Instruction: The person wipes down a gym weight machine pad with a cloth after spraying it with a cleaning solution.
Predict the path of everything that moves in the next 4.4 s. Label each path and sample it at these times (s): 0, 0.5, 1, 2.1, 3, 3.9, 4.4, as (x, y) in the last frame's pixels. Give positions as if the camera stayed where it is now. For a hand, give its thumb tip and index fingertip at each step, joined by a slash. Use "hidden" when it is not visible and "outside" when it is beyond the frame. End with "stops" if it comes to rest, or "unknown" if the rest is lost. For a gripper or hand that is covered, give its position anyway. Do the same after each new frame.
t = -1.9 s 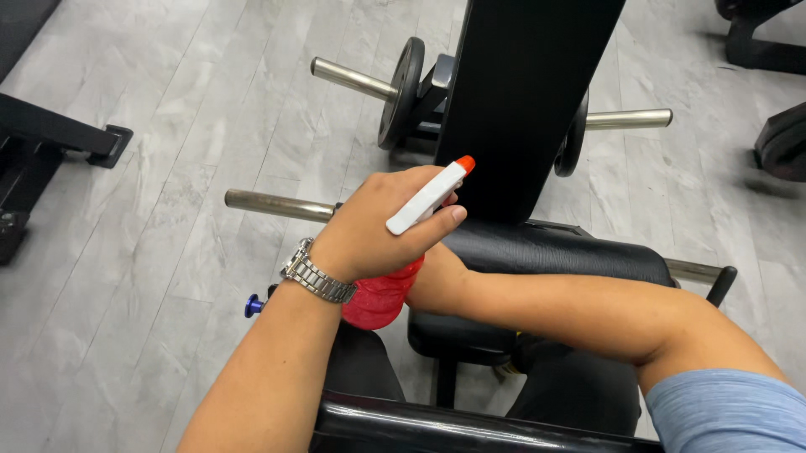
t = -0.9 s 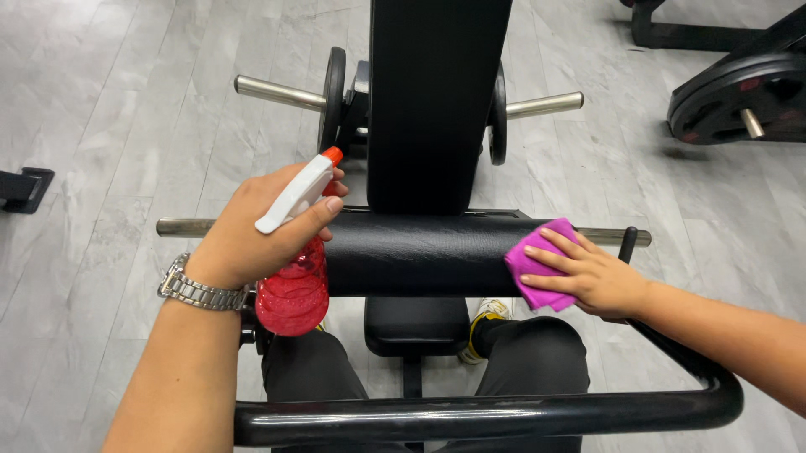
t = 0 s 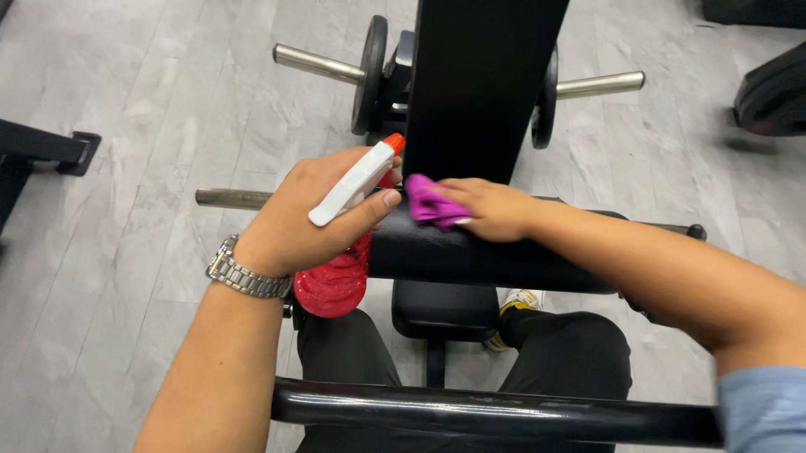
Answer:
red spray bottle with white trigger head: (343, 252) (348, 248) (356, 257) (360, 250) (336, 275) (364, 269) (351, 273)
magenta cleaning cloth: (437, 203) (590, 205) hidden (502, 240) (496, 221) (631, 235) (535, 214)
left hand: (396, 202)/(397, 193) (404, 201)/(405, 187) (417, 213)/(415, 200) (420, 214)/(421, 187) (414, 217)/(416, 197) (426, 225)/(423, 212) (425, 220)/(433, 184)
right hand: (460, 226)/(422, 195) (594, 229)/(573, 195) (362, 272)/(351, 255) (519, 251)/(501, 224) (541, 265)/(492, 213) (664, 282)/(628, 232) (542, 253)/(515, 201)

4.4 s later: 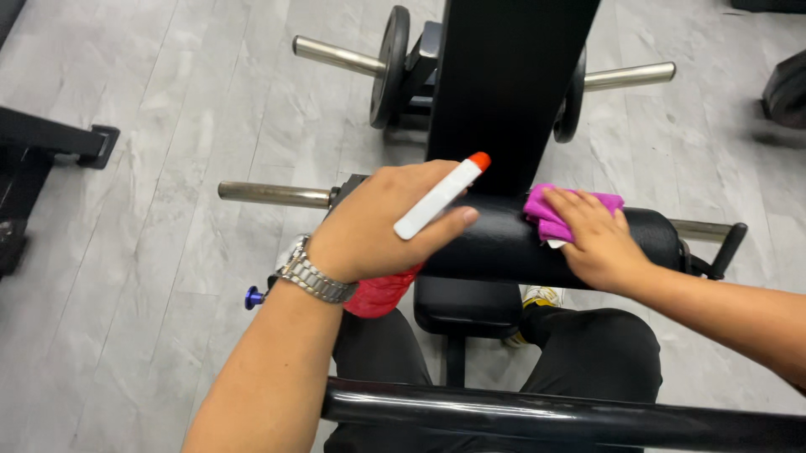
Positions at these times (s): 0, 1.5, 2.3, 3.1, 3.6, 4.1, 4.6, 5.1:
magenta cleaning cloth: (567, 211) (602, 221) (630, 215) (588, 227) (567, 202) (564, 240) (481, 244) (430, 251)
left hand: (475, 221)/(479, 182) (474, 227)/(463, 217) (471, 227)/(460, 217) (473, 231)/(469, 211) (483, 237)/(493, 194) (488, 238)/(490, 207) (491, 244)/(507, 197) (488, 229)/(488, 196)
right hand: (574, 251)/(546, 198) (653, 220)/(629, 194) (679, 220)/(658, 208) (590, 260)/(584, 197) (569, 242)/(553, 191) (581, 287)/(547, 254) (486, 271)/(455, 257) (416, 263)/(388, 262)

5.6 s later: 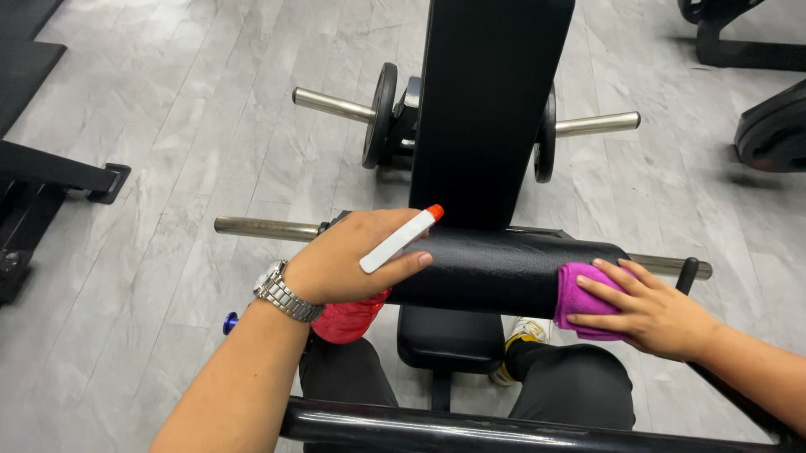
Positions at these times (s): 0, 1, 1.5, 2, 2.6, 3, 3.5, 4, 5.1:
red spray bottle with white trigger head: (363, 299) (361, 299) (359, 299) (361, 297) (361, 294) (361, 294) (360, 292) (348, 298) (381, 270)
magenta cleaning cloth: (592, 299) (436, 283) (432, 283) (431, 282) (431, 282) (430, 281) (398, 293) (451, 291) (472, 287)
left hand: (430, 262)/(438, 232) (438, 261)/(449, 230) (437, 263)/(447, 231) (434, 261)/(444, 230) (434, 262)/(444, 230) (434, 260)/(441, 226) (426, 249)/(433, 214) (427, 256)/(442, 214) (418, 249)/(428, 218)
right hand: (612, 336)/(574, 327) (452, 305)/(406, 304) (440, 310)/(402, 304) (440, 308)/(402, 303) (442, 310)/(403, 303) (440, 309)/(402, 303) (395, 301)/(365, 300) (460, 314)/(412, 307) (493, 319)/(442, 310)

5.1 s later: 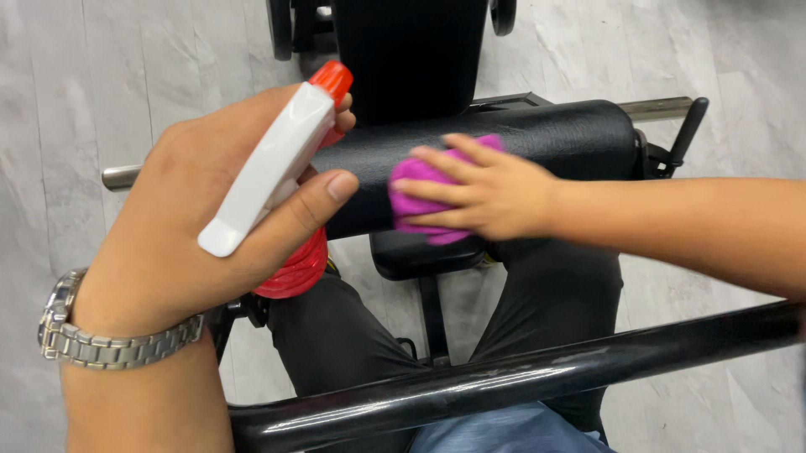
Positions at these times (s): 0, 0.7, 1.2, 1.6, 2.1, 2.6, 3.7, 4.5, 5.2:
red spray bottle with white trigger head: (296, 233) (266, 247) (266, 247) (268, 249) (265, 247) (259, 257) (256, 261) (276, 262) (288, 272)
magenta cleaning cloth: (438, 193) (492, 139) (566, 88) (550, 154) (375, 186) (345, 233) (499, 168) (501, 165) (505, 164)
left hand: (345, 186)/(351, 126) (332, 171)/(336, 123) (340, 168)/(346, 118) (352, 173)/(361, 111) (348, 162)/(356, 101) (338, 168)/(350, 108) (337, 185)/(348, 139) (367, 192)/(349, 186) (384, 220)/(372, 200)
right hand: (470, 223)/(408, 230) (482, 182)/(461, 148) (565, 112)/(544, 87) (562, 196)/(519, 180) (375, 217)/(331, 223) (341, 232)/(322, 241) (517, 200)/(484, 158) (523, 206)/(480, 143) (534, 198)/(481, 145)

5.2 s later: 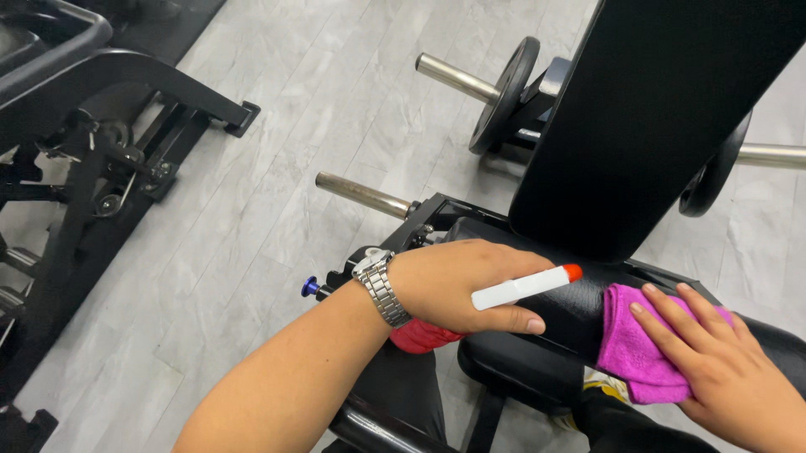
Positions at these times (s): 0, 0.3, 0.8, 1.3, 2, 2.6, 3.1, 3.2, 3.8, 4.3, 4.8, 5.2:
red spray bottle with white trigger head: (443, 327) (445, 326) (446, 334) (464, 334) (458, 337) (456, 333) (453, 325) (446, 324) (454, 322) (452, 312) (447, 303) (448, 300)
magenta cleaning cloth: (651, 344) (651, 343) (652, 345) (650, 342) (650, 339) (650, 341) (502, 335) (481, 336) (718, 404) (486, 320) (693, 398) (517, 331)
left hand: (543, 335)/(531, 312) (539, 339)/(571, 289) (542, 345)/(561, 307) (561, 343)/(579, 295) (558, 347)/(576, 287) (557, 340)/(576, 287) (556, 327)/(557, 297) (553, 320)/(548, 296) (550, 329)/(569, 282) (549, 315)/(545, 263) (535, 304)/(534, 251) (534, 288)/(538, 233)
right hand: (670, 395)/(635, 314) (662, 388)/(638, 313) (667, 394)/(635, 315) (651, 396)/(632, 312) (651, 388)/(633, 312) (652, 389)/(631, 316) (509, 342)/(476, 309) (491, 336)/(461, 308) (747, 440)/(668, 406) (486, 338)/(465, 316) (684, 450)/(651, 406) (512, 374)/(491, 338)

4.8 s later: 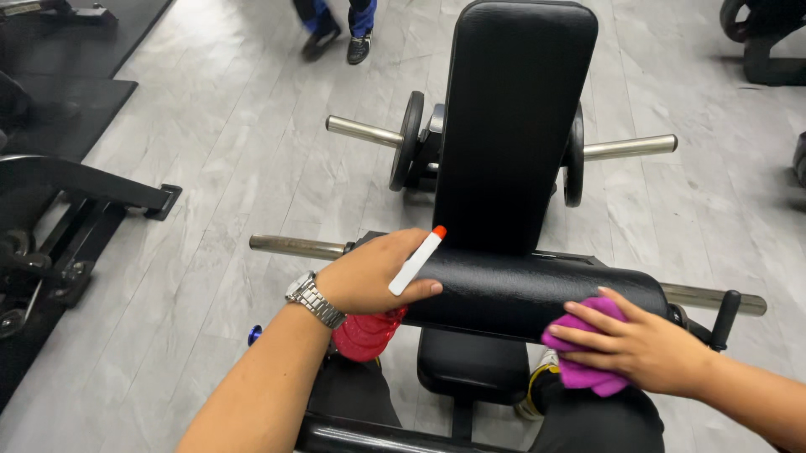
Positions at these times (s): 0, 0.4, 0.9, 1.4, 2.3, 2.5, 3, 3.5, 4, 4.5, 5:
magenta cleaning cloth: (589, 344) (453, 332) (485, 336) (634, 354) (447, 325) (594, 351) (481, 338) (444, 299) (447, 312) (423, 313) (411, 314)
left hand: (443, 294)/(438, 255) (440, 281)/(437, 240) (437, 288)/(427, 254) (430, 292)/(427, 254) (421, 280)/(406, 246) (420, 280)/(404, 244) (430, 282)/(413, 247) (427, 282)/(410, 249) (428, 289)/(410, 259) (438, 287)/(413, 261) (433, 291)/(413, 264)
right hand: (595, 388)/(564, 361) (458, 371)/(433, 344) (494, 373)/(470, 351) (657, 371)/(603, 363) (463, 362)/(441, 346) (603, 394)/(577, 368) (490, 362)/(469, 355) (446, 344)/(427, 308) (446, 352)/(427, 320) (420, 340)/(404, 319) (404, 340)/(396, 322)

